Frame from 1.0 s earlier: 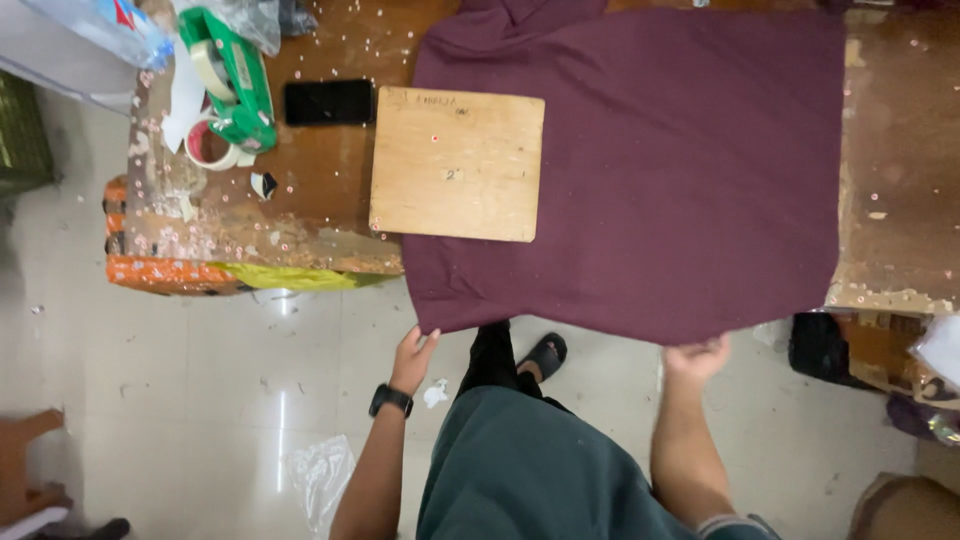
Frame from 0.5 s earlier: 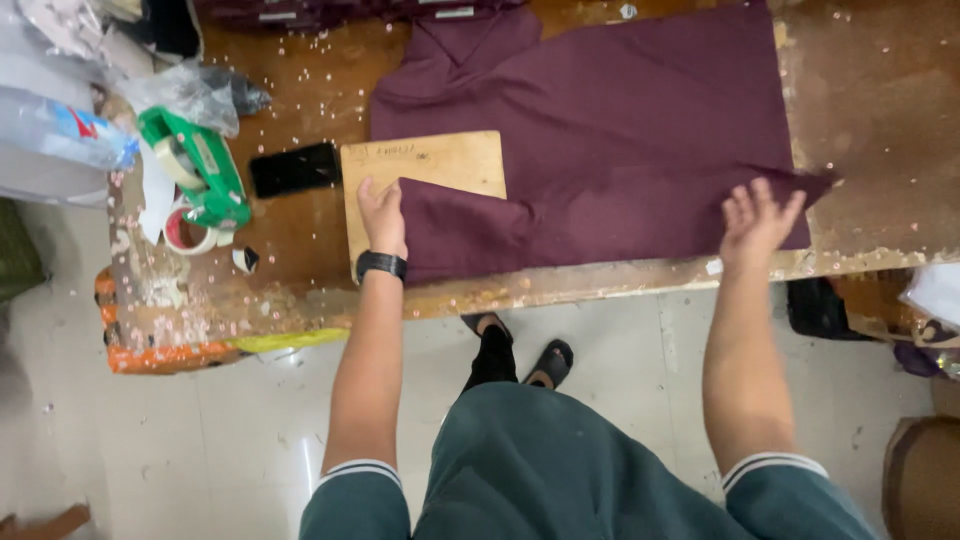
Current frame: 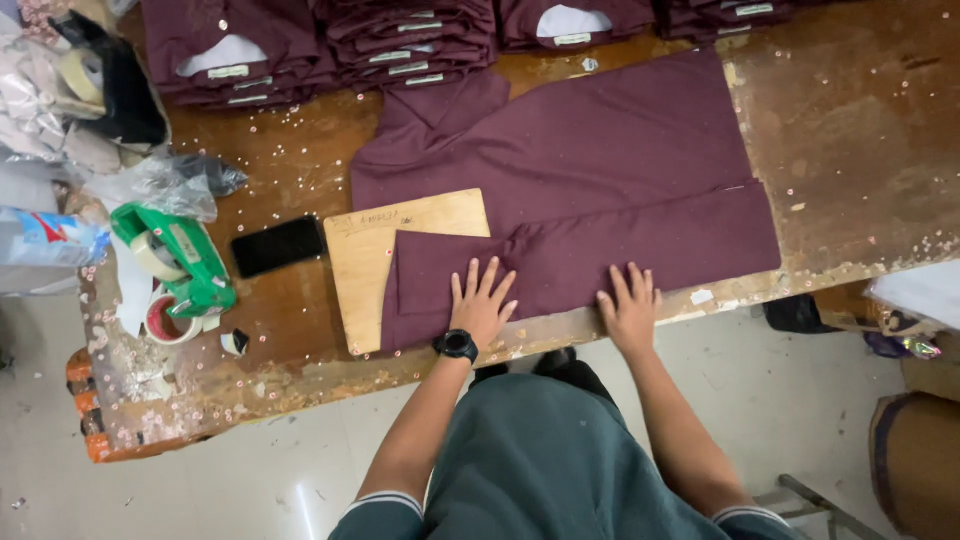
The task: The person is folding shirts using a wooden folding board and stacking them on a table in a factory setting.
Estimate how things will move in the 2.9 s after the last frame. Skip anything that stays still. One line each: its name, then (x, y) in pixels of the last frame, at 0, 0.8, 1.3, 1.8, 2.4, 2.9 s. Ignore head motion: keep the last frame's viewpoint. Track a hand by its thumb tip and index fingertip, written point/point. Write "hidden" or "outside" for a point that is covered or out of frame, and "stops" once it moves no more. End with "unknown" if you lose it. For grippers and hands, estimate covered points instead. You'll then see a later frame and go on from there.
maroon shirt: (562, 202) (569, 180) (568, 175) (568, 225) (569, 243) (583, 239)
left hand: (515, 305)/(515, 275) (481, 221)/(471, 213) (407, 116)/(392, 126) (421, 283)/(414, 289) (525, 263)/(516, 241) (565, 260)/(553, 242)
right hand: (603, 296)/(614, 269) (705, 160)/(709, 152) (665, 71)/(662, 56) (727, 232)/(735, 221) (606, 298)/(606, 282) (644, 222)/(647, 192)

